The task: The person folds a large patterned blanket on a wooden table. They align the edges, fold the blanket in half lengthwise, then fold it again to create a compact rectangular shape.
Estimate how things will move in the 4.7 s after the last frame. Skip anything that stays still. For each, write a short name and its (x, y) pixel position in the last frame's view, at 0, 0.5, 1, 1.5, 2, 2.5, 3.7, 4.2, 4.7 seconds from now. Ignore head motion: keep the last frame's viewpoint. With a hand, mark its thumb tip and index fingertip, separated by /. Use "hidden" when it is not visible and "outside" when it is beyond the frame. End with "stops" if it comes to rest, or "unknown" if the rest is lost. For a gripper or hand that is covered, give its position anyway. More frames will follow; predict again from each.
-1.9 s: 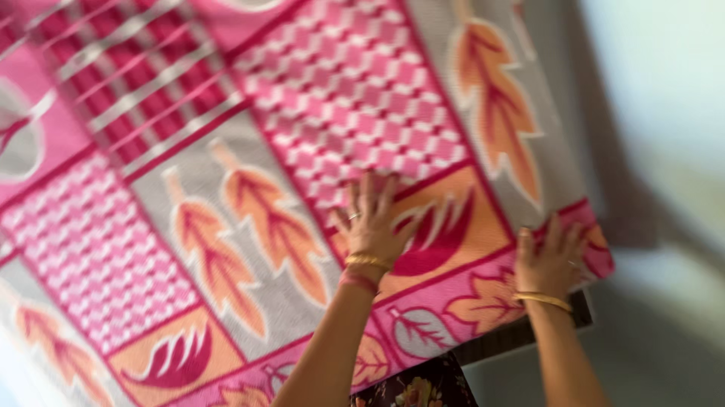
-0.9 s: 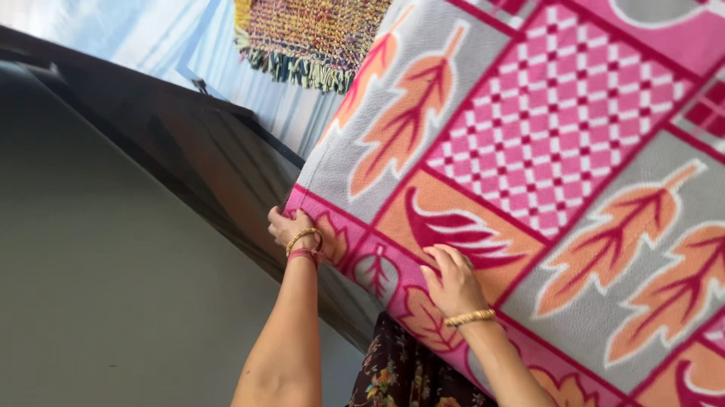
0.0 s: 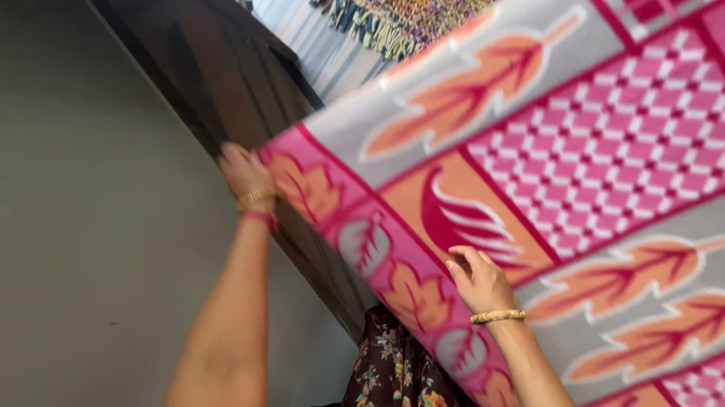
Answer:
pink leaf-patterned blanket: (532, 198) (569, 236) (579, 244) (562, 244) (600, 277) (677, 328) (673, 330) (717, 387) (695, 376)
left hand: (256, 151)/(244, 153) (359, 213)/(331, 205) (376, 219)/(345, 219) (365, 220)/(358, 222) (368, 214)/(346, 206) (612, 351)/(627, 312) outside outside outside
right hand: (451, 263)/(454, 251) (474, 285)/(478, 273) (455, 295)/(465, 277) (412, 291)/(416, 287) (417, 300)/(423, 283) (651, 400)/(691, 392) outside outside outside

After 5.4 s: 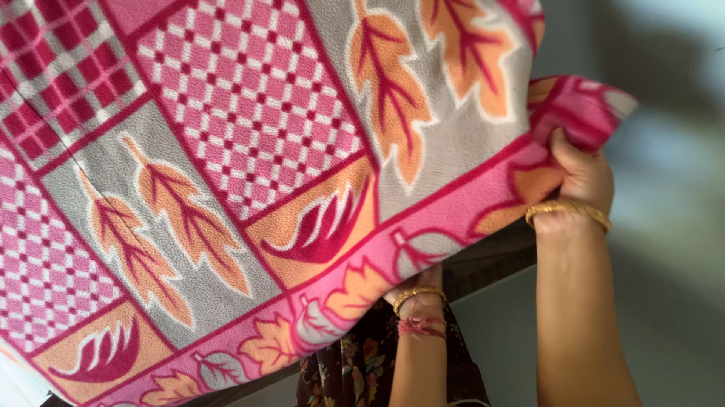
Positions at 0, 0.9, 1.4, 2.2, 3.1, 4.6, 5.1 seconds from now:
pink leaf-patterned blanket: (249, 175) (271, 146) (298, 116) (274, 96) (272, 121) (172, 234) (134, 287)
left hand: (388, 256)/(402, 236) (463, 173)/(463, 168) (465, 176)/(496, 133) (459, 187)/(446, 151) (506, 157)/(527, 99) (204, 371)/(206, 372) (173, 385)/(189, 378)
right hand: (562, 127)/(566, 109) (599, 186)/(590, 193) (479, 191)/(517, 163) (492, 219)/(498, 192) (548, 181)/(542, 178) (235, 296)/(229, 281) (227, 366)/(239, 364)

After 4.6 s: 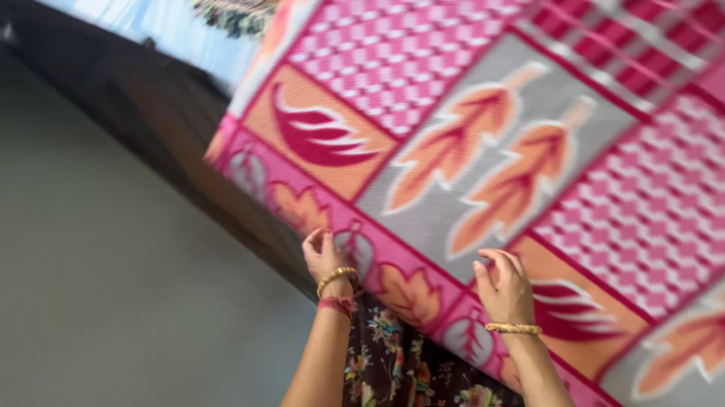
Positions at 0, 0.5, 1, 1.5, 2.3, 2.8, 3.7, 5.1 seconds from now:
pink leaf-patterned blanket: (498, 175) (408, 146) (413, 160) (380, 153) (352, 131) (348, 133) (343, 97) (324, 63)
left hand: (326, 233)/(321, 232) (284, 201)/(283, 206) (287, 189)/(287, 200) (232, 143)/(253, 138) (198, 161)/(195, 163) (308, 214)/(313, 214) (249, 155)/(234, 128) (241, 135)/(230, 139)
right hand: (477, 265)/(483, 250) (348, 257)/(347, 264) (408, 272)/(388, 265) (385, 275)/(389, 257) (304, 216)/(309, 215) (292, 211)/(301, 203) (279, 179)/(291, 107) (263, 132)/(284, 98)

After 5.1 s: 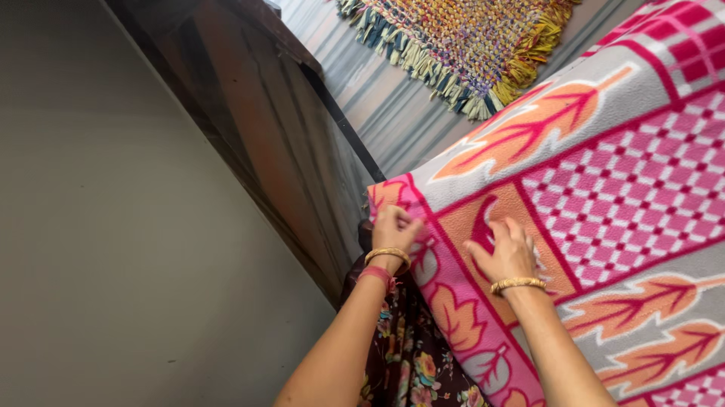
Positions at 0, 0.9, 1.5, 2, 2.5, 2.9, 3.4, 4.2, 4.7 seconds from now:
pink leaf-patterned blanket: (578, 226) (547, 223) (567, 219) (610, 221) (663, 224) (666, 221) (618, 247) (546, 253) (525, 247)
left hand: (422, 225)/(403, 220) (401, 218)/(402, 222) (389, 191)/(390, 174) (477, 200)/(478, 181) (506, 205)/(498, 164) (506, 200)/(496, 165) (500, 208)/(492, 166) (487, 194)/(483, 160) (503, 186)/(484, 150)
right hand: (463, 246)/(491, 215) (402, 240)/(414, 202) (421, 240)/(428, 221) (515, 222)/(531, 202) (550, 213)/(631, 177) (562, 208)/(636, 175) (571, 212)/(641, 178) (440, 234)/(427, 229) (408, 258)/(397, 226)

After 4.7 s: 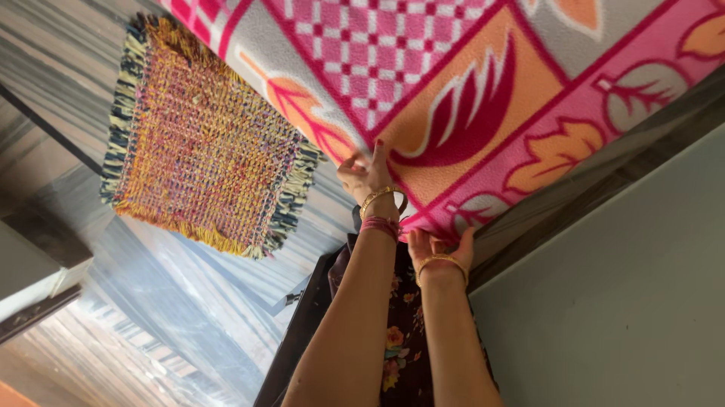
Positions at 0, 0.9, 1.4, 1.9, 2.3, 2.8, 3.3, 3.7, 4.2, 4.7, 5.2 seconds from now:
pink leaf-patterned blanket: (453, 90) (446, 90) (442, 77) (429, 40) (413, 12) outside outside outside outside outside outside
left hand: (384, 145)/(353, 163) (366, 134)/(376, 128) (366, 134)/(340, 95) (370, 144)/(361, 97) (355, 146)/(362, 97) (274, 39)/(262, 28) outside/(197, 3) outside outside outside outside
right hand: (475, 228)/(443, 232) (456, 233)/(460, 227) (418, 205)/(430, 188) (397, 179)/(418, 163) (403, 180)/(425, 162) (410, 184)/(431, 166) (348, 126)/(378, 139) (269, 58)/(253, 84) (283, 10)/(285, 20) (236, 25)/(230, 52) (178, 6)/outside

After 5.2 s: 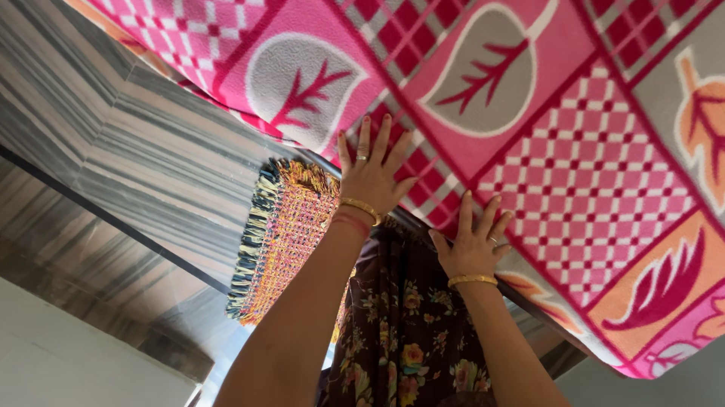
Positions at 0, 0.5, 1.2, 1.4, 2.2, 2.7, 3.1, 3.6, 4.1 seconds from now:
pink leaf-patterned blanket: (504, 136) (457, 93) outside outside outside outside outside outside outside
left hand: (423, 180)/(411, 130) (412, 181)/(408, 131) (373, 96)/(381, 89) (264, 8)/(274, 25) outside outside outside outside outside
right hand: (431, 235)/(469, 194) (429, 240)/(466, 188) (438, 192)/(450, 184) (351, 70)/(368, 73) (279, 83)/(265, 92) (248, 4)/(266, 9) outside/(157, 29) outside outside

